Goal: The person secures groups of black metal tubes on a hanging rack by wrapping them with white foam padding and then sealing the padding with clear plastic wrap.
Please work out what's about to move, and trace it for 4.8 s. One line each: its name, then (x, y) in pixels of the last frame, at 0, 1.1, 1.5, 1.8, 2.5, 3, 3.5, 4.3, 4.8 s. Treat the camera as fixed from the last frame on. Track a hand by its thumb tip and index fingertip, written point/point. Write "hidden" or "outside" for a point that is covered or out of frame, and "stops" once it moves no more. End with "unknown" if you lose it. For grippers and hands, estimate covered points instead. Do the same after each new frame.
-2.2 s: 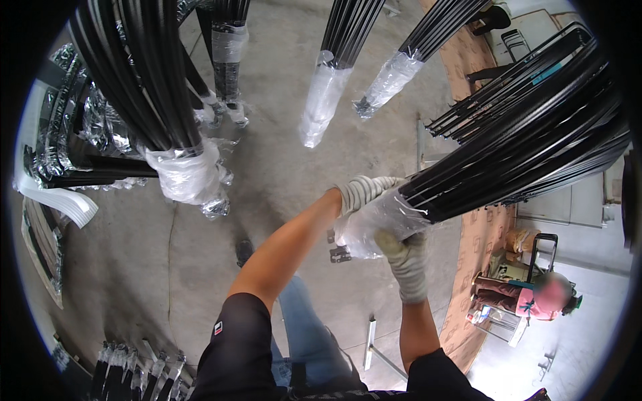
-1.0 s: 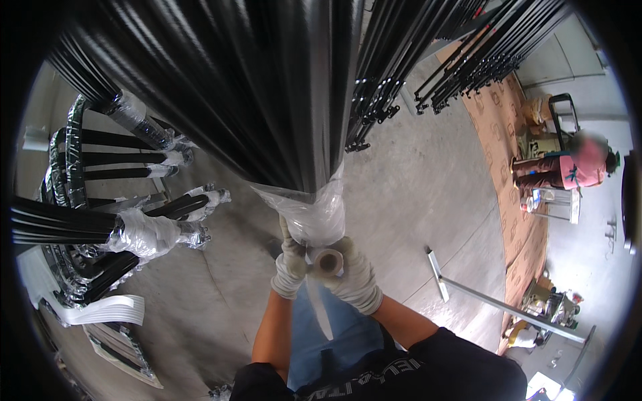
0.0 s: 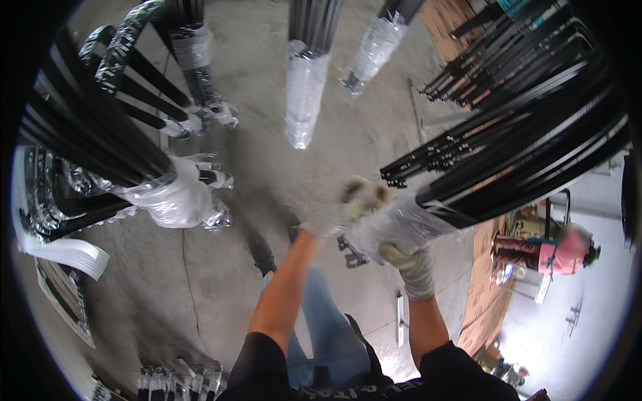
bundle of black metal tubes with foam-wrapped end: (481, 185) (464, 186) (457, 173) (436, 168) (434, 144) (381, 164) (354, 177) (358, 181) (381, 208)
roll of clear plastic wrap: (369, 192) (380, 269) (383, 295) (365, 277) (303, 210) (364, 248) (418, 280) (327, 313) (368, 223)
left hand: (371, 201)/(370, 191) (381, 276)/(383, 233) (376, 268)/(364, 231) (364, 301)/(357, 256) (323, 223)/(307, 200) (361, 211)/(365, 197) (367, 289)/(358, 253) (347, 306)/(333, 293) (358, 235)/(350, 221)
right hand: (381, 247)/(394, 218) (389, 240)/(391, 228) (369, 303)/(384, 278) (355, 294)/(372, 262) (348, 242)/(349, 220) (396, 237)/(403, 218) (406, 291)/(412, 271) (360, 279)/(360, 245) (384, 289)/(390, 254)

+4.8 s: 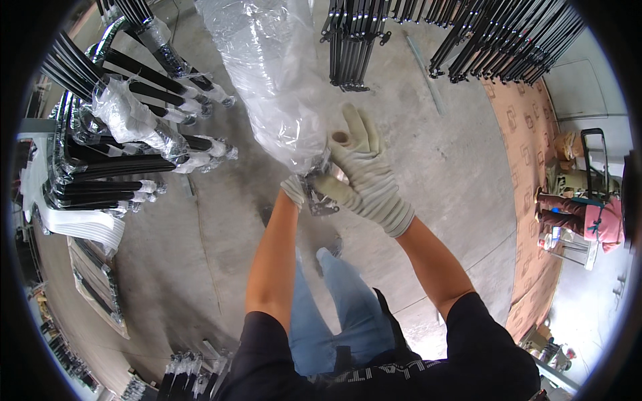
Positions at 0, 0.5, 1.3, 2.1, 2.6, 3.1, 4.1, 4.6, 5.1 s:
bundle of black metal tubes with foam-wrapped end: (269, 70) (265, 70) (273, 63) (369, 38) (391, 24) (429, 34) (327, 49) outside outside
roll of clear plastic wrap: (339, 142) (372, 190) (356, 233) (289, 208) (344, 136) (346, 161) (386, 204) (358, 195) (304, 177)
left hand: (325, 155)/(320, 146) (325, 173)/(327, 154) (325, 201)/(296, 167) (307, 216)/(263, 195) (336, 147)/(339, 139) (355, 201)/(350, 165) (363, 198)/(343, 174) (355, 234)/(336, 201) (322, 220)/(286, 199)
right hand: (315, 181)/(322, 138) (371, 179)/(364, 168) (369, 237)/(374, 210) (338, 197)/(334, 158) (378, 155)/(363, 143) (360, 178)/(352, 157) (383, 209)/(378, 176) (356, 195)/(357, 181) (305, 176)/(308, 141)

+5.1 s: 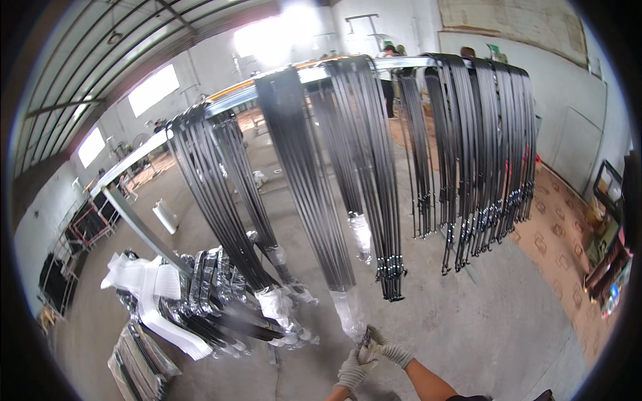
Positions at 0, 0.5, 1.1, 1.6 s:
bundle of black metal tubes with foam-wrapped end: (313, 206) (323, 222) (327, 217) (346, 250)
roll of clear plastic wrap: (370, 346) (336, 348) (351, 346) (324, 331)
left hand: (378, 362)/(361, 355) (348, 353)/(334, 347) (359, 353)/(350, 342) (330, 327)/(328, 327)
right hand: (371, 345)/(372, 329) (359, 347)/(355, 336) (356, 352)/(372, 340) (357, 356)/(369, 338)

